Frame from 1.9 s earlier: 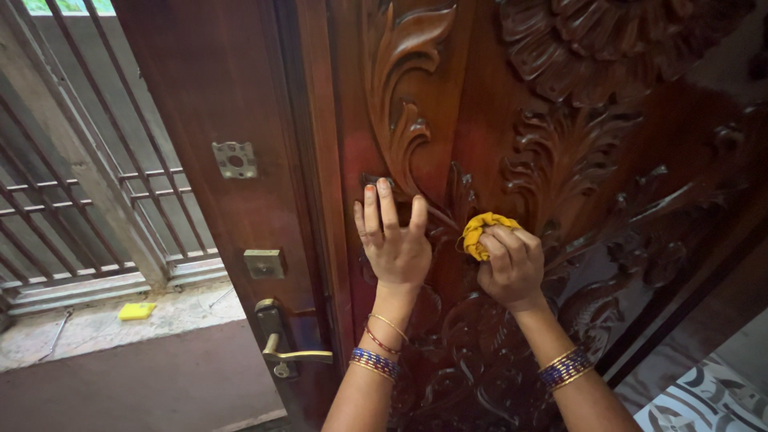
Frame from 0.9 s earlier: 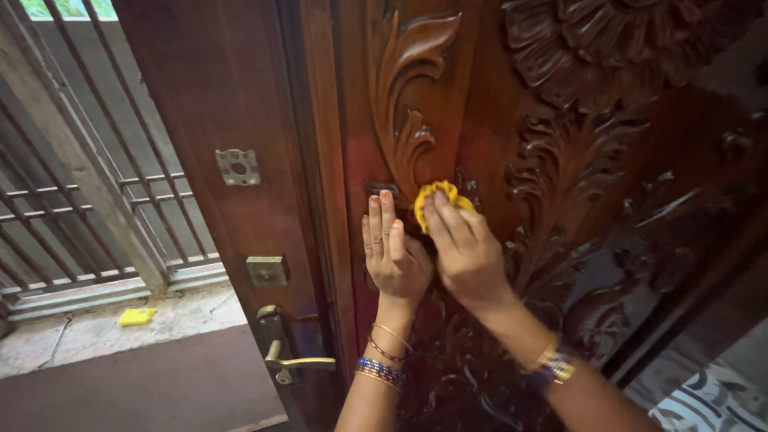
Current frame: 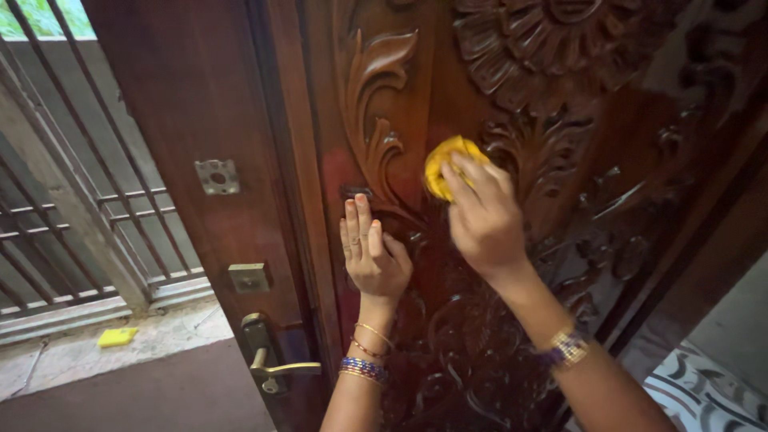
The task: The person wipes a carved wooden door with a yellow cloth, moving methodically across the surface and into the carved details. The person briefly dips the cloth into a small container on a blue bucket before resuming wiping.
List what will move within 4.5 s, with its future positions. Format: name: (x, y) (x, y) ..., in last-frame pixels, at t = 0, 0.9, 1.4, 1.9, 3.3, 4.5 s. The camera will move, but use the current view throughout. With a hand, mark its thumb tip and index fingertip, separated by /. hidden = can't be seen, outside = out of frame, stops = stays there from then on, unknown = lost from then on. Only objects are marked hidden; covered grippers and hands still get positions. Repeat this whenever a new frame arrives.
yellow cloth: (452, 166) (487, 230) (502, 225) stops
left hand: (378, 230)/(374, 219) (440, 237)/(440, 192) (460, 215)/(449, 185) (452, 221)/(447, 174) (465, 226)/(466, 194) (455, 227)/(450, 183)
right hand: (460, 201)/(449, 169) (487, 238)/(481, 227) (490, 242)/(491, 233) stops

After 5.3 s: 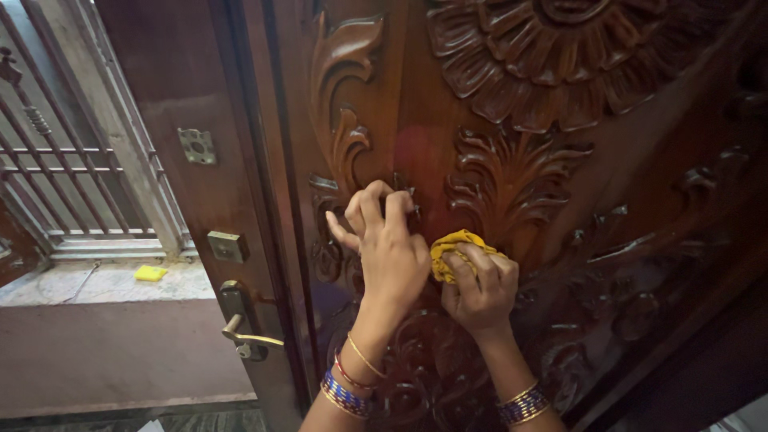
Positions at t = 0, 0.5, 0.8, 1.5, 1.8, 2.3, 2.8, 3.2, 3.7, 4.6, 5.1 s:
yellow cloth: (457, 253) (458, 254) (458, 256) (457, 258) (456, 258) (448, 183) (403, 194) (420, 184) (415, 215) (450, 219) (388, 250)
left hand: (407, 237)/(408, 199) (405, 239)/(407, 198) (405, 239)/(407, 196) (402, 236)/(408, 193) (401, 241)/(406, 195) (403, 248)/(400, 216) (391, 251)/(388, 221) (383, 255)/(397, 225) (380, 260)/(393, 229) (379, 262)/(394, 232) (377, 253)/(374, 223)
right hand: (454, 267)/(451, 254) (453, 267)/(450, 256) (455, 271)/(450, 258) (453, 271)/(449, 257) (453, 270)/(449, 257) (449, 217)/(445, 190) (388, 213)/(398, 196) (420, 210)/(418, 188) (427, 225)/(409, 207) (458, 253)/(455, 229) (406, 265)/(392, 245)

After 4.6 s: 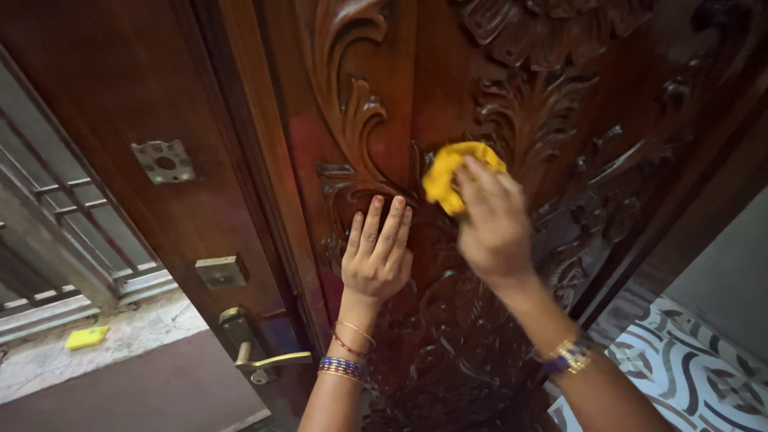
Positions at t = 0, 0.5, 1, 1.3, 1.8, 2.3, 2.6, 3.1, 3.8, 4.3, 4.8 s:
yellow cloth: (460, 173) (414, 222) (420, 202) (408, 205) (433, 264) (407, 177) (420, 197) (430, 201) (386, 159) (388, 165) (392, 170)
left hand: (395, 238)/(405, 203) (392, 230)/(380, 199) (391, 235)/(382, 203) (391, 235)/(381, 203) (426, 268)/(421, 236) (394, 192)/(393, 165) (417, 212)/(410, 187) (434, 220)/(426, 199) (377, 175)/(371, 162) (384, 187)/(378, 170) (387, 190)/(384, 168)
right hand: (477, 204)/(469, 181) (438, 232)/(418, 216) (429, 217)/(426, 204) (412, 211)/(405, 184) (434, 269)/(440, 249) (496, 214)/(503, 189) (477, 201)/(505, 168) (481, 202)/(505, 170) stops

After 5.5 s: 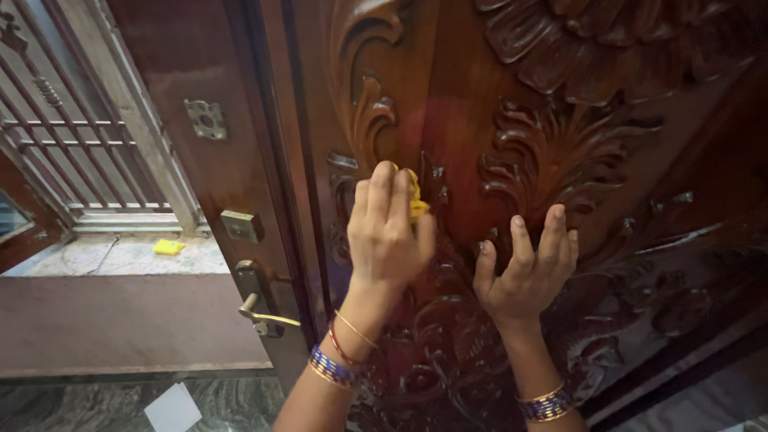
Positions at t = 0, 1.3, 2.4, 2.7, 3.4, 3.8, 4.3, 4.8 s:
yellow cloth: (410, 193) (426, 233) (399, 185) (423, 238) (419, 226) (376, 144) (414, 229) (440, 305)
left hand: (411, 205)/(403, 174) (427, 240)/(430, 221) (401, 188)/(402, 168) (425, 252)/(429, 230) (421, 237)/(420, 220) (392, 164)/(392, 146) (420, 244)/(423, 224) (456, 324)/(449, 295)
right hand: (489, 241)/(519, 218) (487, 233)/(515, 211) (488, 237)/(516, 214) (489, 241)/(516, 219) (486, 240)/(515, 219) (490, 242)/(518, 220) (484, 239)/(514, 215) (437, 325)/(456, 276)

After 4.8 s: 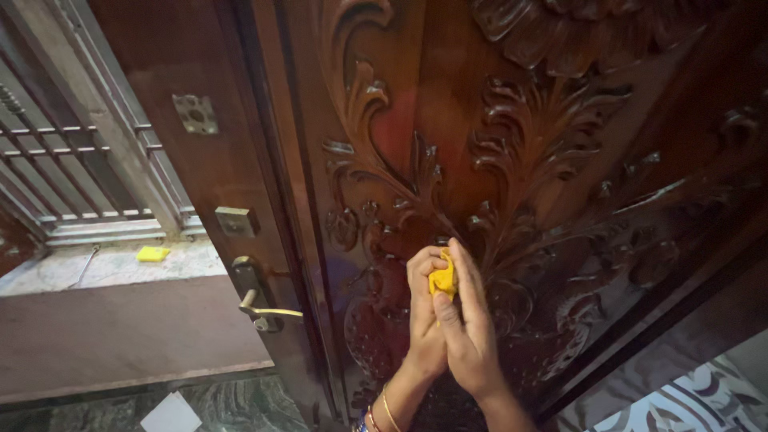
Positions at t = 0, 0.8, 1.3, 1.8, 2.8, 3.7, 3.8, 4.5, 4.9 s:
yellow cloth: (443, 276) (438, 144) (446, 221) (443, 208) (404, 175) (393, 159) (382, 149) (379, 166) (353, 124)
left hand: (460, 292)/(450, 266) (404, 208)/(395, 171) (392, 208)/(394, 176) (384, 211)/(392, 178) (380, 212)/(380, 178) (381, 213)/(382, 181) (382, 211)/(382, 180) (379, 214)/(379, 182) (374, 214)/(367, 182)
right hand: (444, 294)/(455, 247) (442, 172)/(434, 147) (463, 222)/(450, 202) (442, 211)/(445, 196) (412, 184)/(398, 163) (387, 173)/(380, 148) (380, 157)/(374, 132) (390, 193)/(372, 163) (371, 146)/(349, 120)

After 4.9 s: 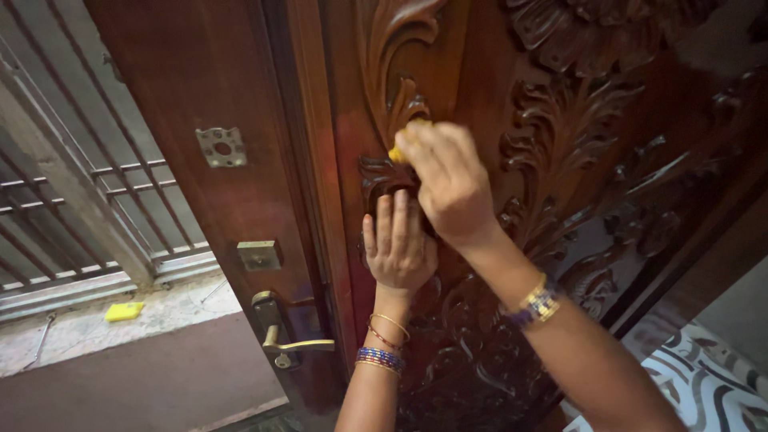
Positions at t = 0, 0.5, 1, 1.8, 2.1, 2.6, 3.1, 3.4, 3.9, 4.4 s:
yellow cloth: (409, 140) (402, 140) (361, 107) (343, 151) (340, 85) (356, 223) (359, 232) (368, 273) (391, 201) (389, 269)
left hand: (418, 229)/(409, 197) (416, 223)/(397, 199) (415, 225)/(381, 205) (421, 231)/(384, 210) (417, 231)/(388, 216) (377, 301)/(336, 271) (363, 305)/(334, 268) (348, 301)/(336, 261) (370, 296)/(341, 260) (369, 290)/(343, 260)
right hand: (428, 160)/(408, 136) (423, 170)/(402, 139) (366, 133)/(352, 110) (346, 164)/(341, 157) (367, 98)/(347, 94) (354, 246)/(348, 233) (356, 255)/(352, 244) (370, 297)/(367, 288) (393, 225)/(384, 213) (396, 282)/(388, 273)

